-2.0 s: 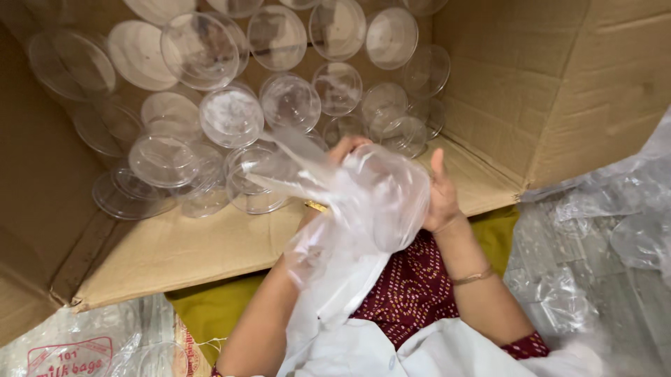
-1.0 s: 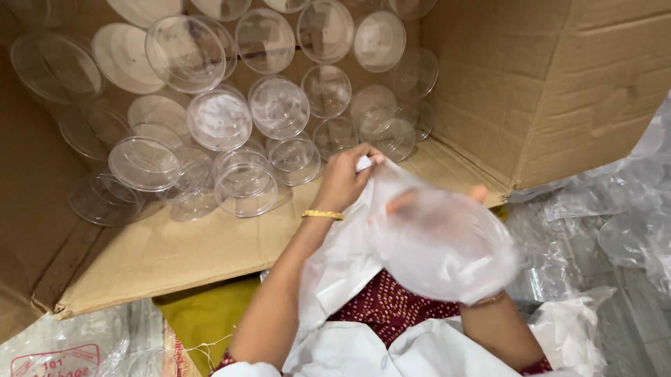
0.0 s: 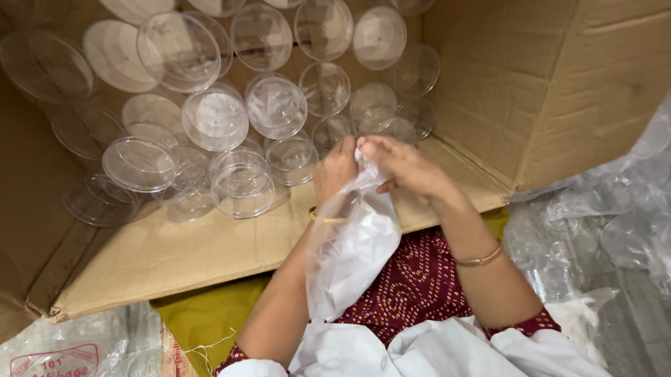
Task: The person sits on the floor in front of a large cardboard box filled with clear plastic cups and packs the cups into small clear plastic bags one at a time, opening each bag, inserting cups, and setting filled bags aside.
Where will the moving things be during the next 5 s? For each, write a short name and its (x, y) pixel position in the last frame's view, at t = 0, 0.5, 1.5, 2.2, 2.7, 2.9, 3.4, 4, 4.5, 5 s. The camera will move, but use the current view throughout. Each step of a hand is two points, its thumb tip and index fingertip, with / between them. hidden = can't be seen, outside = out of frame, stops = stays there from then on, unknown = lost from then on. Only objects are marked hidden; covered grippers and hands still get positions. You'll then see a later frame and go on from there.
bundle of plastic bags: (356, 243) (357, 244) (352, 235) (384, 247) (387, 278) (413, 255) (426, 246) (420, 250) (418, 239) (395, 237)
clear plastic bag: (346, 230) (360, 234) (385, 212) (402, 162) (445, 248) (444, 315) hidden hidden hidden hidden
clear plastic cup: (394, 134) (394, 134) (394, 134) (412, 159) (462, 229) (440, 337) hidden hidden hidden hidden
clear plastic bag: hidden hidden hidden hidden hidden hidden hidden (432, 235) (431, 221) (421, 189)
left hand: (362, 150)/(354, 149) (357, 141)/(355, 148) (366, 148)/(361, 161) (401, 164)/(403, 150) (426, 193)/(421, 196) (458, 182)/(446, 191) (411, 148)/(430, 166) (436, 175)/(426, 177) (431, 153)/(429, 170) (400, 141)/(390, 144)
right hand: (366, 156)/(364, 142) (377, 180)/(373, 171) (466, 151)/(451, 156) (466, 152)/(456, 151) (484, 211)/(463, 206) (444, 250)/(425, 258) (606, 161)/(598, 144) (477, 172)/(471, 170) (457, 155)/(448, 161) (461, 115)/(457, 109)

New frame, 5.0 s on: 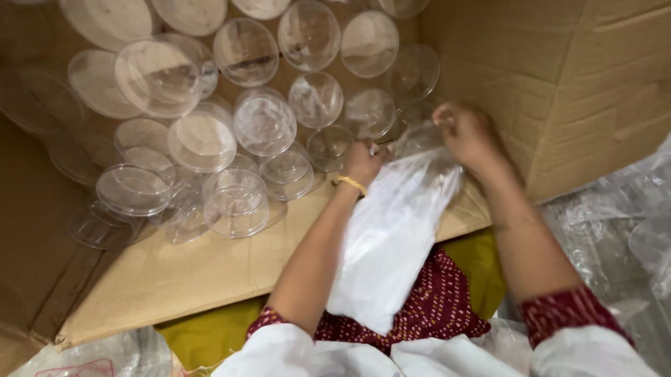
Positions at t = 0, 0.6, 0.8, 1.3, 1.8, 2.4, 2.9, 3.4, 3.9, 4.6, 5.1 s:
bundle of plastic bags: (386, 246) (396, 230) (392, 254) (402, 289) (397, 321) (427, 274) (415, 268) (394, 260) (382, 262) (373, 235) (356, 233)
clear plastic bag: (409, 199) (412, 194) (411, 203) (439, 272) (439, 300) outside hidden hidden hidden hidden hidden
clear plastic cup: (414, 120) (414, 120) (415, 129) (443, 244) (466, 257) outside hidden hidden hidden hidden hidden
clear plastic bag: hidden hidden hidden hidden hidden hidden (396, 278) (398, 248) (388, 246) (383, 231) (375, 205)
left hand: (388, 150)/(378, 153) (390, 134)/(389, 137) (395, 144)/(384, 152) (409, 197)/(404, 197) (439, 216)/(440, 211) (447, 170)/(455, 179) (426, 159)/(428, 183) (400, 159)/(398, 169) (392, 180)/(393, 161) (346, 150)/(348, 160) (353, 129)/(348, 134)
right hand: (445, 124)/(441, 118) (423, 99)/(426, 96) (438, 104)/(441, 100) (515, 203)/(512, 203) (515, 236)/(465, 229) outside (424, 260)/(420, 227) (427, 204)/(428, 191) (410, 188)/(409, 182) (450, 159)/(435, 179) (397, 119)/(393, 121)

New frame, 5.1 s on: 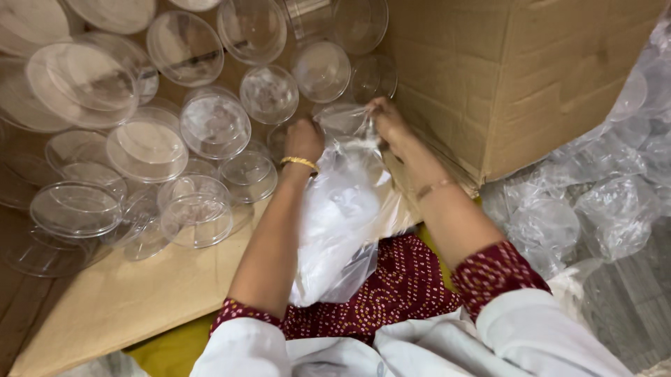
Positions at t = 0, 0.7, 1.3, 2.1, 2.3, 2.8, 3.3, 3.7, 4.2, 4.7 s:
bundle of plastic bags: (335, 225) (342, 241) (381, 276) (315, 277) (316, 270) (316, 263) (314, 265) (316, 262) (317, 266) (319, 268)
clear plastic bag: (351, 194) (363, 204) (435, 246) hidden hidden hidden hidden hidden hidden hidden
clear plastic cup: (342, 124) (364, 146) (436, 230) hidden hidden hidden hidden hidden hidden hidden
clear plastic cup: (372, 81) (372, 81) (372, 81) (372, 81) (372, 81) (345, 59) (323, 164) (315, 162) (315, 162) (320, 163)
left hand: (320, 116)/(316, 122) (329, 135)/(330, 134) (406, 190)/(405, 190) (324, 179)/(336, 185) (322, 180)/(333, 184) (299, 164)/(314, 160) (281, 160)/(304, 141) (296, 166)/(299, 137) (309, 172)/(305, 137) (311, 170)/(306, 138)
right hand: (366, 102)/(361, 104) (393, 120)/(390, 118) (455, 215)/(436, 217) (655, 52)/outside (391, 72)/(388, 43) (389, 88)/(368, 69) (363, 175)/(348, 142) (331, 182)/(348, 121) (321, 191)/(323, 119) (328, 199)/(326, 129)

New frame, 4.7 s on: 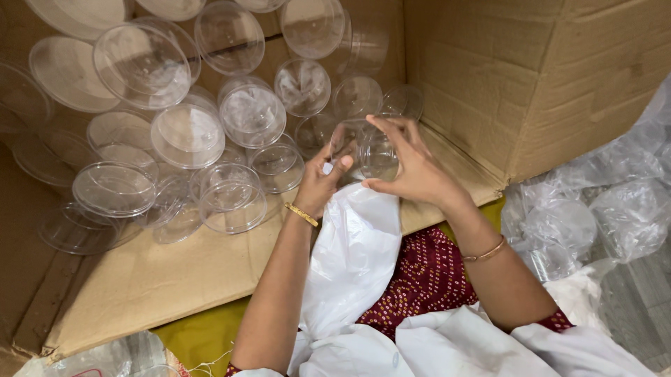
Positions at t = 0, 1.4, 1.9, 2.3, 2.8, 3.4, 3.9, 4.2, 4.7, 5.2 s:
bundle of plastic bags: (351, 257) (353, 269) (352, 255) (358, 246) (370, 241) (380, 244) (383, 241) (384, 240) (381, 244) (395, 233)
clear plastic cup: (367, 150) (374, 170) (419, 161) (426, 153) (426, 153) (426, 153) (426, 153) (426, 153) (426, 153) (437, 170)
clear plastic bag: hidden hidden hidden hidden (383, 229) (391, 229) (394, 230) (394, 226) (410, 226) (422, 210)
left hand: (349, 159)/(342, 129) (367, 191)/(361, 143) (335, 156)/(328, 139) (335, 139)/(352, 134) (362, 169)/(364, 156) (376, 161)/(370, 161) (384, 170)/(390, 161) (391, 177)/(395, 165) (363, 162)/(363, 173) (396, 165)/(397, 167)
right hand: (368, 187)/(371, 118) (381, 203)/(378, 141) (414, 189)/(424, 119) (395, 170)/(400, 136) (390, 191)/(387, 185) (422, 187)/(424, 169) (428, 178)/(423, 170) (429, 178)/(426, 171) (528, 191)/(508, 209) (478, 149)/(480, 147)

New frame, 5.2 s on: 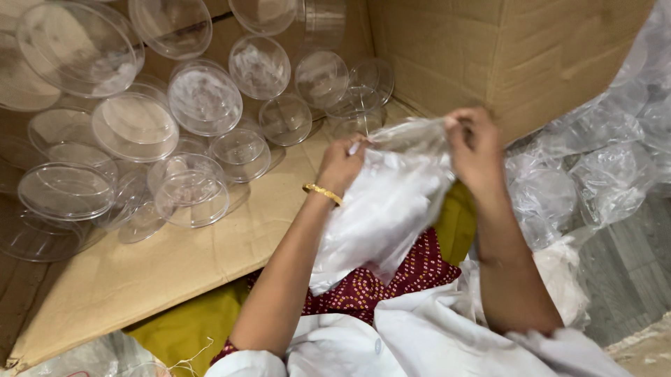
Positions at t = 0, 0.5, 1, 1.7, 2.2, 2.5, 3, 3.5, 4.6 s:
bundle of plastic bags: (372, 215) (408, 247) (401, 226) (384, 234) (340, 230) (344, 237) (376, 228) (376, 207) (227, 268)
clear plastic cup: (409, 147) (470, 207) (566, 178) hidden hidden hidden hidden hidden hidden
clear plastic bag: (396, 188) (449, 236) (570, 163) hidden hidden hidden hidden hidden hidden
clear plastic bag: hidden hidden (425, 214) (400, 226) (329, 155) (364, 172) (438, 213) (548, 162) hidden
clear plastic cup: (354, 115) (354, 115) (354, 115) (354, 115) (361, 113) (401, 164) (462, 189) (536, 182) hidden
left hand: (368, 144)/(370, 146) (453, 160)/(444, 156) (448, 142)/(437, 145) (404, 157)/(405, 166) (337, 130)/(328, 132) (361, 163)/(357, 162) (435, 144)/(433, 141) (388, 107)/(388, 107) (147, 176)/(168, 162)
right hand: (449, 121)/(451, 119) (502, 180)/(471, 193) (594, 150)/(592, 158) (450, 165)/(438, 174) (377, 96)/(374, 91) (441, 148)/(439, 140) (504, 174)/(442, 174) (596, 132)/(599, 131) (217, 210)/(213, 199)

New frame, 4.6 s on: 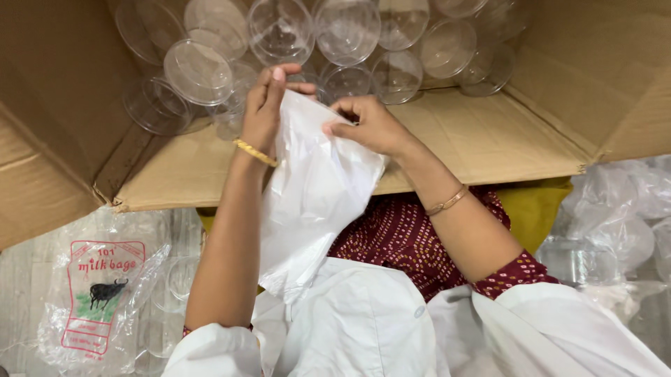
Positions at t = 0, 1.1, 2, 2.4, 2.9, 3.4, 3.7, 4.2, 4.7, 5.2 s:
bundle of plastic bags: (312, 188) (310, 221) (314, 207) (329, 220) (347, 195) (346, 200) (335, 198) (341, 197) (337, 201) (320, 192)
clear plastic bag: (325, 173) (321, 190) (335, 180) (391, 196) (609, 216) hidden hidden hidden hidden hidden
clear plastic cup: (348, 86) (348, 86) (348, 86) (398, 186) (615, 228) hidden hidden hidden hidden hidden
clear plastic bag: hidden hidden hidden hidden hidden (338, 172) (348, 167) (357, 171) (356, 171) (359, 143)
left hand: (282, 74)/(297, 71) (303, 125)/(302, 134) (309, 131)/(310, 132) (348, 119)/(346, 113) (334, 76)/(351, 89) (357, 91)/(345, 89) (329, 81)/(322, 86) (338, 80)/(327, 89) (347, 97)/(350, 101) (328, 89)/(321, 84)
right hand: (324, 131)/(321, 120) (346, 113)/(338, 112) (375, 117)/(371, 117) (382, 139)/(363, 149) (563, 160)/(573, 128) (355, 132)/(376, 79) (393, 112)/(394, 98) (383, 95)/(376, 93) (376, 100)/(365, 99) (403, 68)/(405, 61)

